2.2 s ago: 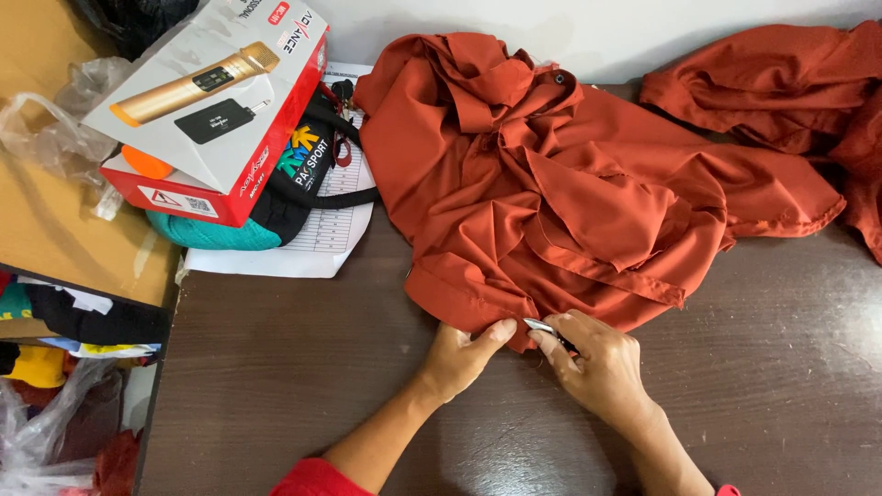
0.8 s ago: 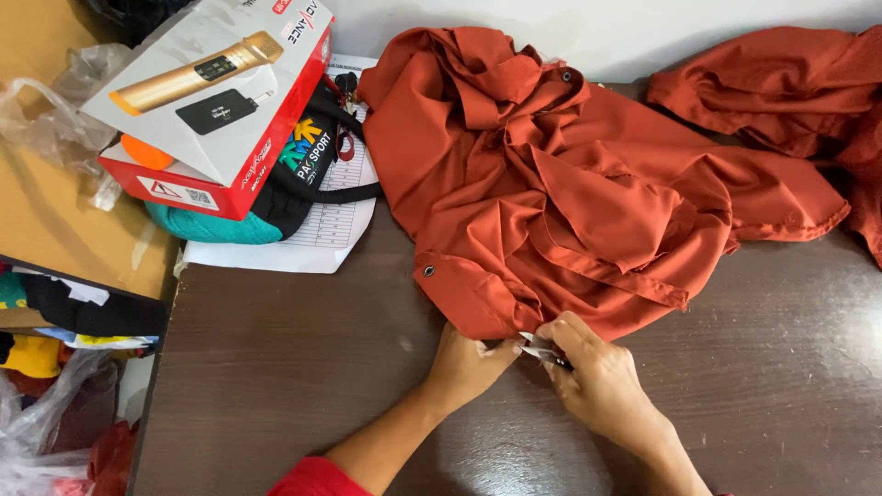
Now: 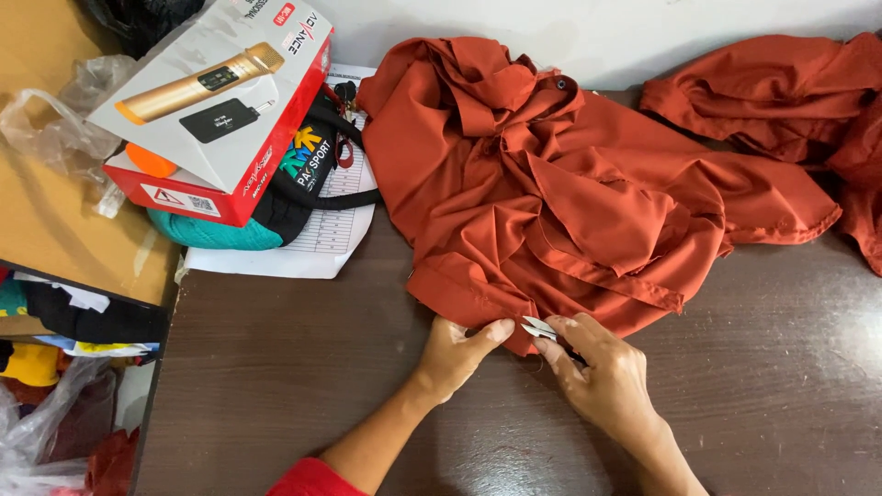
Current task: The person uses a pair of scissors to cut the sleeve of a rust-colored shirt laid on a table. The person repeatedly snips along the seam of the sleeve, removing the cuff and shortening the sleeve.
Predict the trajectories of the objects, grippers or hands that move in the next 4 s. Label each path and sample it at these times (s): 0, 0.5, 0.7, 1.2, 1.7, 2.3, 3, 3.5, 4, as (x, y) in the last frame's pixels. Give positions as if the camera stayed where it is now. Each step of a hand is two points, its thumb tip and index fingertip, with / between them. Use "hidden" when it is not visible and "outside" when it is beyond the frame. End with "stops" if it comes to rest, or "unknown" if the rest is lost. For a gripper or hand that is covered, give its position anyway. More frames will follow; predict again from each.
small thread-snip scissors: (550, 335) (548, 335) (550, 336) (543, 335) (544, 348) (568, 343) (562, 340) (552, 366) (552, 342)
left hand: (512, 324)/(512, 314) (516, 326)/(517, 318) (518, 327)/(516, 321) (520, 331)/(527, 323) (519, 331)/(519, 313) (510, 329)/(511, 332) (517, 326)/(524, 314) (496, 304)/(475, 323) (516, 326)/(486, 355)
right hand: (540, 343)/(549, 322) (541, 341)/(545, 325) (542, 339)/(546, 327) (535, 343)/(546, 325) (537, 360)/(539, 342) (548, 332)/(545, 337) (542, 320)/(535, 327) (516, 360)/(513, 359) (545, 323)/(538, 323)

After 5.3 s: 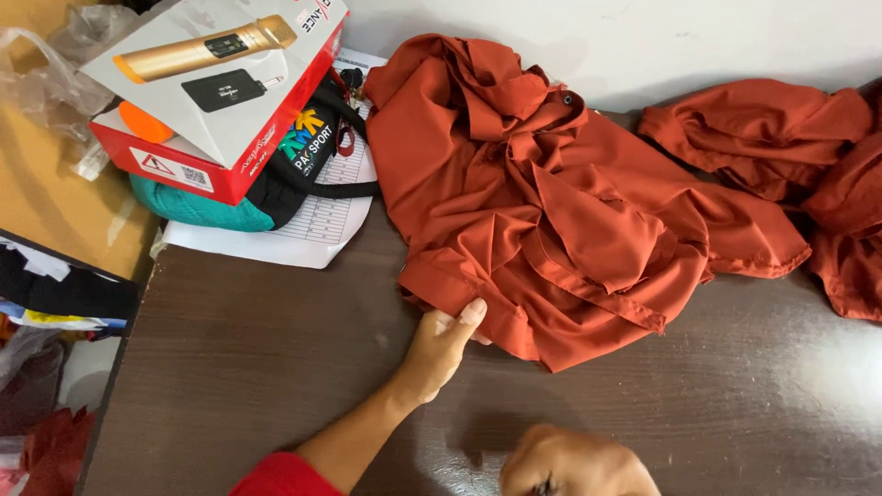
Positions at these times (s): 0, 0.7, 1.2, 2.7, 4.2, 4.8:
small thread-snip scissors: (544, 486) (570, 344) (538, 364) (538, 345) stops
left hand: (481, 302)/(469, 339) (474, 304)/(443, 327) (488, 310)/(518, 330) (488, 313)/(474, 332) (498, 321)/(484, 344) (504, 328)/(488, 353)
right hand: outside/(541, 490) (541, 340)/(533, 355) (515, 350)/(515, 327) (523, 349)/(535, 345) (525, 347)/(537, 346) (521, 350)/(538, 326)

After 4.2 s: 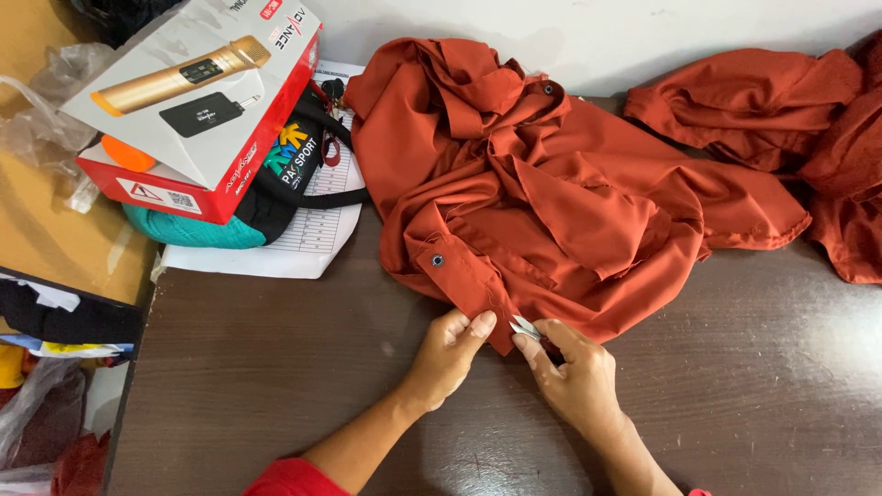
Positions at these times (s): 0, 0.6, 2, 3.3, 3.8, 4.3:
rust-colored shirt: (535, 197) (532, 196) (535, 196) (559, 200) (560, 200) (553, 204)
small thread-snip scissors: (535, 335) (535, 337) (547, 349) (551, 349) (560, 339) (558, 409)
left hand: (491, 316)/(479, 340) (497, 322)/(483, 348) (498, 322)/(472, 349) (496, 324)/(476, 352) (502, 329)/(471, 356) (490, 321)/(492, 318)
right hand: (521, 339)/(533, 337) (516, 342)/(532, 318) (533, 333)/(533, 338) (530, 340)/(532, 332) (539, 330)/(541, 330) (527, 427)/(536, 421)

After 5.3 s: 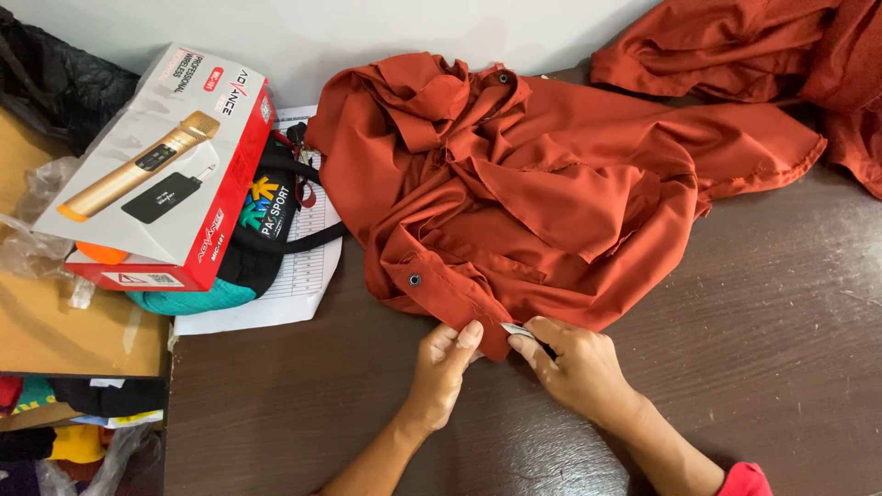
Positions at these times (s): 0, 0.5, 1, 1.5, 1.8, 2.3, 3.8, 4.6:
small thread-snip scissors: (529, 338) (547, 340) (532, 408) (533, 349) (552, 384) (520, 331) (551, 335) (540, 332)
left hand: (478, 327)/(466, 353) (499, 344)/(469, 376) (481, 331)/(476, 343) (505, 348)/(501, 359) (495, 339)/(490, 348) (487, 330)/(498, 322) (488, 336)/(459, 368) (479, 329)/(468, 353)
right hand: (515, 343)/(533, 340) (523, 331)/(527, 336) (494, 424)/(522, 411) (528, 351)/(521, 338) (518, 397)/(533, 402) (522, 339)/(513, 310) (523, 330)/(520, 329) (523, 344)/(543, 326)

